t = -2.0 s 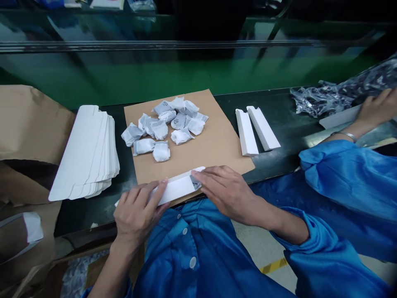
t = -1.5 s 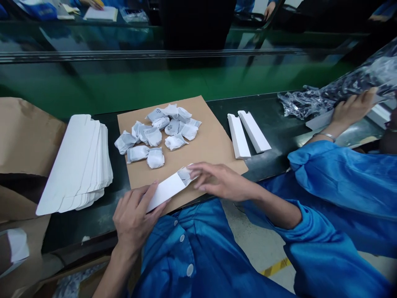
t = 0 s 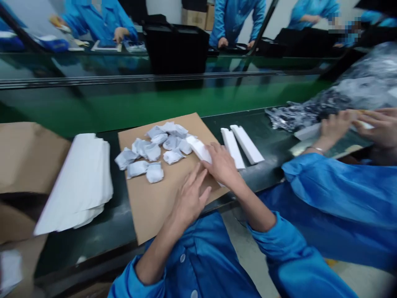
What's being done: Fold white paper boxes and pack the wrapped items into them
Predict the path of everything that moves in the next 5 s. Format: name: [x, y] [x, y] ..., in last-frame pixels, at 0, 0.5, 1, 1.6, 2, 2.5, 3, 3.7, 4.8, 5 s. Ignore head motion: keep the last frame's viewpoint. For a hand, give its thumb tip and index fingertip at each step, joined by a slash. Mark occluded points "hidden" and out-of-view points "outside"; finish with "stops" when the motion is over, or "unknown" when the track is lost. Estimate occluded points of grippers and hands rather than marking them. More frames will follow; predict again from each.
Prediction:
white paper box: [206, 156] [242, 140] [240, 146] stops
white paper box: hidden [85, 165] [140, 182] [175, 217] [178, 214] [163, 182] [154, 212] [161, 212] [158, 226] [154, 205]
left hand: [208, 186]/[206, 167] [88, 182]/[61, 172] [142, 212]/[134, 193] [148, 227]/[154, 214] [150, 220]/[159, 213] [157, 222]/[109, 196] [171, 209]/[147, 186] [175, 210]/[152, 190] [168, 213]/[145, 191] [131, 198]/[129, 187]
right hand: [204, 159]/[204, 147] [229, 144]/[234, 135] [150, 188]/[148, 176] [178, 222]/[164, 202] [178, 224]/[169, 206] [184, 199]/[182, 180] [160, 213]/[153, 191] [161, 198]/[163, 189] [156, 220]/[144, 205] [162, 176]/[151, 170]

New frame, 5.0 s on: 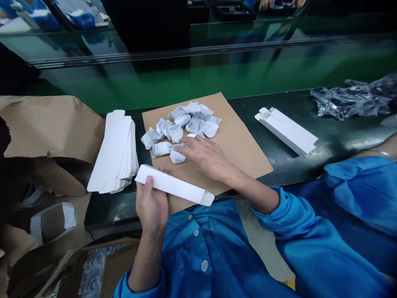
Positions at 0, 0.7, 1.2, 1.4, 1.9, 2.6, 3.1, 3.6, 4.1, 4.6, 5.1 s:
white paper box: [174, 185] [184, 191] [174, 189] [183, 198] [179, 197] [180, 193] [181, 186] [172, 185] [182, 186] [267, 135] [268, 135]
small wrapped item: [177, 155] [200, 159] [214, 174] [218, 188] [214, 183] [210, 181] [209, 173] [209, 169] hidden hidden hidden
left hand: [153, 176]/[151, 165] [181, 197]/[188, 180] [170, 196]/[169, 180] [178, 201]/[177, 184] [178, 203]/[176, 186] [177, 200]/[178, 181] [184, 195]/[188, 175] [185, 187]/[205, 181] [198, 180]/[211, 164] [130, 156]/[99, 139] [111, 162]/[88, 147]
right hand: [183, 159]/[172, 151] [204, 164]/[200, 156] [223, 181]/[220, 167] [221, 193]/[213, 182] [217, 188]/[210, 175] [216, 185]/[211, 182] [213, 179]/[210, 177] [210, 177]/[205, 173] [204, 176]/[200, 156] [263, 105]/[261, 106] [160, 170]/[158, 148]

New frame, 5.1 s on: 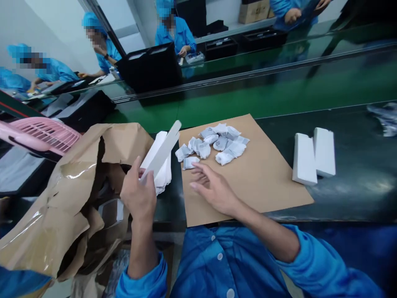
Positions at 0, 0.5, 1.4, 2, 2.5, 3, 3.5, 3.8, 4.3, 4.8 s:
white paper box: [161, 152] [214, 208] [212, 197] [209, 203] [211, 209] [212, 207] [213, 208] [215, 214] [208, 203] [208, 200]
small wrapped item: [224, 157] [224, 157] [224, 157] [224, 157] [224, 157] [224, 157] [224, 157] [224, 157] [219, 156] [242, 177]
left hand: [156, 171]/[144, 159] [191, 196]/[188, 186] [185, 194]/[183, 185] [219, 203]/[203, 180] [219, 206]/[208, 190] [219, 207]/[204, 175] [220, 209]/[207, 175] [219, 210]/[211, 182] [196, 182]/[185, 173] [207, 213]/[219, 198]
right hand: [192, 182]/[191, 163] [221, 217]/[209, 187] [238, 197]/[234, 182] [217, 205]/[211, 185] [214, 184]/[216, 185] [212, 194]/[211, 190] [215, 194]/[213, 193] [215, 204]/[211, 194] [219, 167]/[210, 162] [247, 180]/[243, 170]

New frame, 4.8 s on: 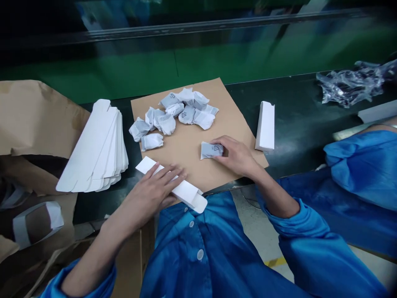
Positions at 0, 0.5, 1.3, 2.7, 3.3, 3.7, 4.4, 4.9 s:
white paper box: [172, 184] [181, 184] [180, 189] [274, 122] stops
white paper box: hidden hidden hidden [92, 138] [175, 180] [185, 185] [184, 161] [166, 189]
small wrapped item: [211, 150] [220, 176] [213, 180] hidden hidden hidden hidden hidden
left hand: [174, 195]/[187, 177] [181, 189]/[180, 171] [182, 197]/[182, 179] [94, 149]/[70, 135] [164, 204]/[118, 171] [158, 191]/[162, 182] [130, 189]/[114, 171] [181, 185]/[151, 160]
right hand: [216, 154]/[211, 144] [224, 189]/[219, 174] [222, 187]/[209, 178] [240, 140]/[230, 133] [181, 183]/[179, 176] [188, 193]/[172, 172] [202, 173]/[202, 156] [176, 192]/[168, 164]

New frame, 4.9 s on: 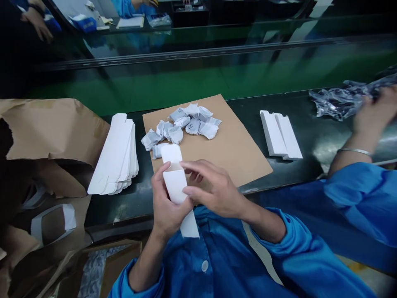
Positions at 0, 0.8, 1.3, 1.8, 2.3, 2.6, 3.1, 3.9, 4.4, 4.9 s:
white paper box: [178, 190] [179, 200] [177, 202] [183, 216] [171, 204] [172, 184] [180, 183] [178, 194] [173, 188] [182, 185]
small wrapped item: [159, 151] [159, 151] [159, 151] [159, 151] [159, 151] [166, 155] [202, 151] [212, 180] [204, 179] hidden
left hand: [190, 188]/[165, 164] [190, 195]/[172, 177] [191, 199]/[155, 175] [191, 202]/[174, 179] [165, 179]/[144, 169] [152, 178]/[134, 168] [186, 191]/[191, 176] [186, 196]/[185, 179] [191, 190]/[196, 173] [204, 184]/[208, 165]
right hand: [188, 191]/[182, 166] [181, 182]/[180, 173] [179, 188]/[175, 186] [177, 201]/[175, 196] [157, 170]/[156, 168] [174, 160]/[170, 156] [202, 157]/[201, 146] [216, 183]/[206, 176] [209, 182]/[202, 178] [201, 180]/[195, 166]

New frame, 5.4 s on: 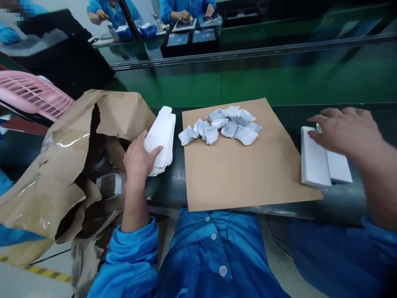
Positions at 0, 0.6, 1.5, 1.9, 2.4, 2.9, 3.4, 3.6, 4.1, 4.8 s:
white paper box: [314, 159] [327, 153] stops
white paper box: [159, 137] [215, 153] [223, 193] [223, 198] [225, 199] [206, 175] [216, 193] [220, 195] [219, 198] [218, 207]
left hand: [160, 145]/[145, 130] [217, 182]/[213, 176] [198, 192]/[205, 186] [199, 195]/[204, 189] [195, 187]/[199, 188] [224, 175]/[199, 150] [225, 192]/[220, 175] [227, 192]/[218, 171] [225, 194]/[216, 164] [226, 195]/[214, 168]
right hand: [296, 130]/[297, 129] [239, 168]/[236, 156] [226, 205]/[215, 178] [225, 214]/[216, 183] [234, 200]/[224, 183] [215, 203]/[220, 170] [245, 150]/[238, 158] [226, 170]/[228, 166] [227, 179]/[224, 178] [224, 187]/[220, 183]

